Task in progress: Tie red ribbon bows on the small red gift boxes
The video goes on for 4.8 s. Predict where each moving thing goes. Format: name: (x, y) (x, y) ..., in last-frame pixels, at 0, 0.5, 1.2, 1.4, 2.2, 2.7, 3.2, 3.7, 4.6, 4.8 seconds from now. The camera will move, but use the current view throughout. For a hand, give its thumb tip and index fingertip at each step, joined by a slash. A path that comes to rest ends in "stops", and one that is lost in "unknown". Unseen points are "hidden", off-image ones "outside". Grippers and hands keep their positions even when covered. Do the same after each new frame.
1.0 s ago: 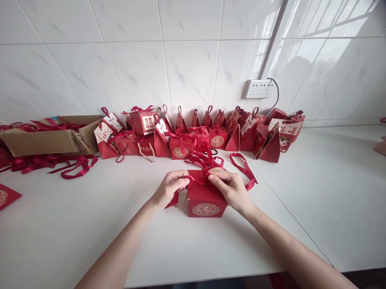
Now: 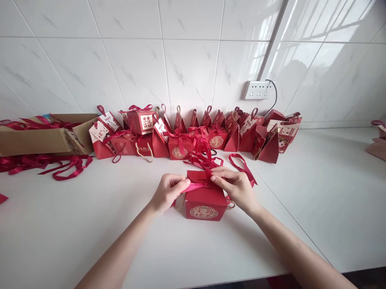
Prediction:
red gift box with gold emblem: (205, 198) (209, 196) (207, 200) (206, 203) (208, 204) (212, 200) (214, 204) (215, 206) (213, 204) (212, 206)
red satin ribbon: (199, 185) (204, 182) (202, 179) (200, 183) (202, 183) (204, 181) (206, 183) (210, 182) (208, 179) (208, 179)
left hand: (191, 180)/(175, 194) (196, 185)/(188, 193) (199, 176)/(200, 180) (195, 173)/(195, 176) (199, 177)/(198, 179) (199, 188)/(191, 194) (202, 181)/(199, 182) (205, 180)/(208, 184) (210, 167)/(204, 168) (211, 177)/(204, 178)
right hand: (211, 176)/(209, 181) (214, 174)/(209, 181) (206, 183)/(201, 185) (206, 182)/(210, 185) (206, 182)/(203, 181) (210, 179)/(210, 181) (210, 179)/(207, 181) (210, 180)/(204, 181) (210, 183)/(207, 190) (211, 178)/(207, 182)

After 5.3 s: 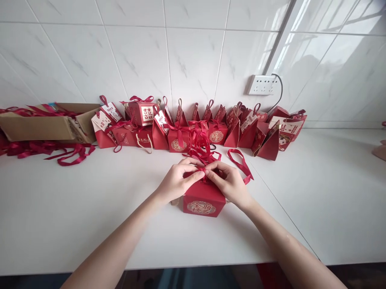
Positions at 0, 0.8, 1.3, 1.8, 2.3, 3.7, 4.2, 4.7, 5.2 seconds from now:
red gift box with gold emblem: (204, 197) (205, 193) (203, 192) (203, 194) (202, 184) (202, 184) (200, 184) stops
left hand: (205, 171)/(206, 178) (202, 169)/(203, 180) (199, 167)/(200, 180) (197, 165)/(199, 178) (191, 162)/(190, 167) (190, 168)/(187, 175) (189, 166)/(186, 174) (184, 164)/(183, 172) (185, 166)/(181, 174)
right hand: (204, 169)/(204, 173) (203, 180)/(205, 177) (206, 172)/(207, 177) (209, 172)/(206, 177) (218, 165)/(211, 169) (209, 167)/(213, 171) (212, 174)/(221, 171) stops

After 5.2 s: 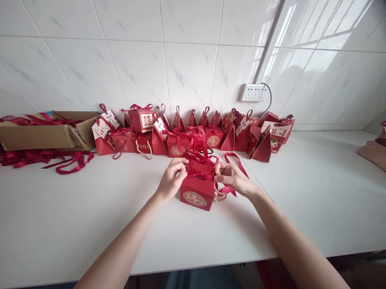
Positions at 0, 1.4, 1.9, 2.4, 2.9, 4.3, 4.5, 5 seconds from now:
red gift box with gold emblem: (198, 188) (199, 171) (198, 173) (205, 180) (202, 184) (201, 190) stops
red satin ribbon: (200, 174) (199, 171) (199, 173) (205, 180) (207, 173) (202, 173) stops
left hand: (185, 173)/(182, 180) (194, 173)/(190, 172) (190, 168)/(186, 175) (197, 176)/(192, 182) (193, 170)/(190, 177) stops
right hand: (213, 179)/(219, 177) (204, 189)/(210, 152) (210, 182)/(218, 181) (224, 164)/(231, 171) (225, 164)/(229, 153) (210, 170)/(215, 177) (208, 172)/(215, 177) (207, 175)/(217, 178)

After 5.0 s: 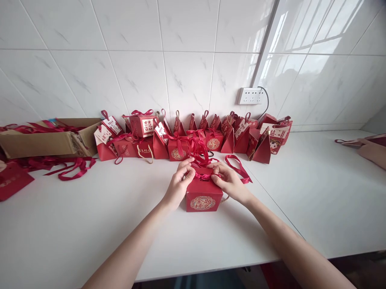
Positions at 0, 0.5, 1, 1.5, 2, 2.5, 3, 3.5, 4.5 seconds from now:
red gift box with gold emblem: (203, 192) (205, 193) (207, 196) (207, 196) (207, 196) (207, 195) (207, 196) (205, 193) (202, 174)
red satin ribbon: (204, 176) (207, 178) (205, 178) (203, 177) (207, 181) (205, 180) (205, 181) (206, 177) (201, 169)
left hand: (195, 170)/(193, 178) (200, 175)/(199, 181) (204, 178)/(201, 186) (199, 176)/(195, 186) (201, 181)/(189, 184) (196, 182)/(188, 187) (194, 184)/(184, 188) (198, 194)/(192, 159) (194, 176)/(183, 164)
right hand: (209, 176)/(219, 179) (207, 185)/(210, 173) (205, 181)/(206, 184) (205, 182)/(207, 184) (216, 179)/(231, 189) (220, 181)/(230, 188) (223, 181)/(232, 189) (220, 163)/(208, 171) (205, 191)/(211, 153)

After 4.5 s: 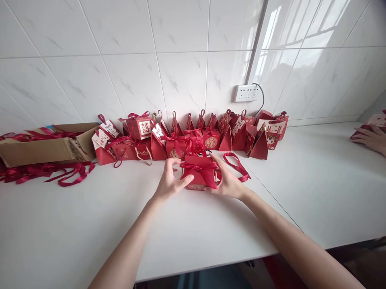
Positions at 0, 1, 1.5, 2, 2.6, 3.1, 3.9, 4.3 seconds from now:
red gift box with gold emblem: (200, 173) (204, 167) (202, 171) (204, 172) (201, 170) (200, 169) (219, 152) (243, 172)
red satin ribbon: (198, 168) (200, 164) (199, 167) (202, 169) (199, 167) (202, 170) (195, 150) (216, 164)
left hand: (192, 175)/(181, 164) (185, 185)/(178, 189) (193, 170)/(186, 163) (191, 169)/(190, 174) (186, 166)/(188, 170) (201, 180)/(197, 186) (169, 165)/(170, 170) (176, 167)/(175, 173)
right hand: (204, 189)/(208, 152) (208, 181)/(214, 151) (223, 174)/(215, 160) (218, 160)/(222, 170) (204, 187)/(212, 151) (201, 184)/(215, 153) (233, 149)/(221, 149) (260, 173)/(249, 165)

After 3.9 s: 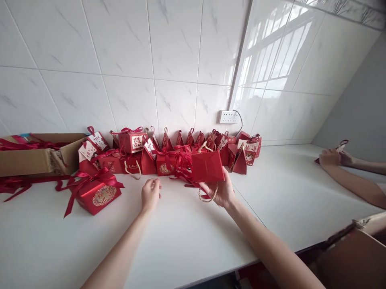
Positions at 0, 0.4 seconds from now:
red gift box with gold emblem: (206, 168) (226, 186)
red satin ribbon: (186, 166) (204, 178)
right hand: (218, 166)/(208, 165) (239, 186)/(231, 179)

